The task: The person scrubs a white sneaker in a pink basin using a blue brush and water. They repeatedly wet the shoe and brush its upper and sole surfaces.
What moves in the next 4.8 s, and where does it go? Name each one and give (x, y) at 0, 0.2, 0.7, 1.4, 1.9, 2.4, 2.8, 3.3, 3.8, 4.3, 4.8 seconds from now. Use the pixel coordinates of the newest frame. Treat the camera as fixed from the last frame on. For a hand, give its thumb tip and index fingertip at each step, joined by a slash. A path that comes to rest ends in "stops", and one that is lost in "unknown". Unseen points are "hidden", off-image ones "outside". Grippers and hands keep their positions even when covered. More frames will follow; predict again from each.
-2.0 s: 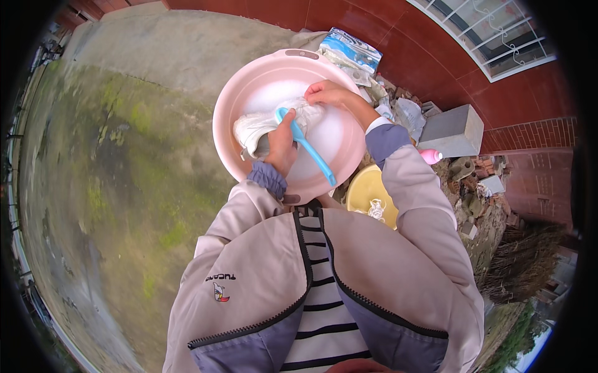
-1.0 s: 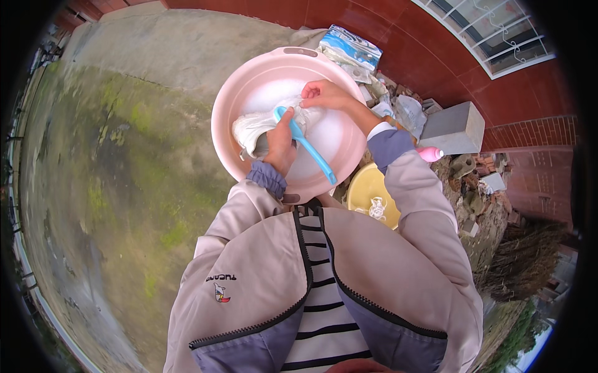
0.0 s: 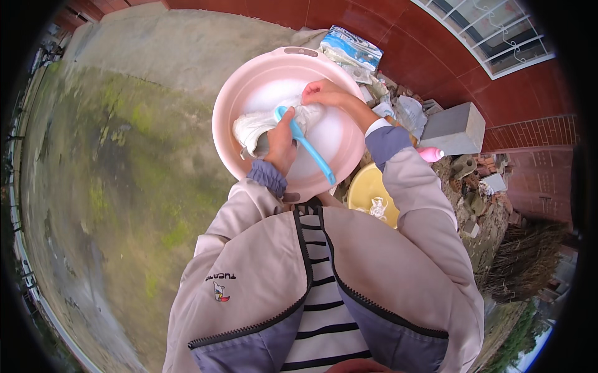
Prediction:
right hand: (306, 103)/(304, 101) (305, 102)/(303, 101) (302, 103)/(301, 101) (315, 104)/(309, 96) (313, 101)/(308, 97) (311, 101)/(307, 97) (311, 100)/(307, 94) (316, 91)/(309, 91) (308, 96)/(299, 96) (311, 98)/(317, 99) (307, 102)/(312, 102)

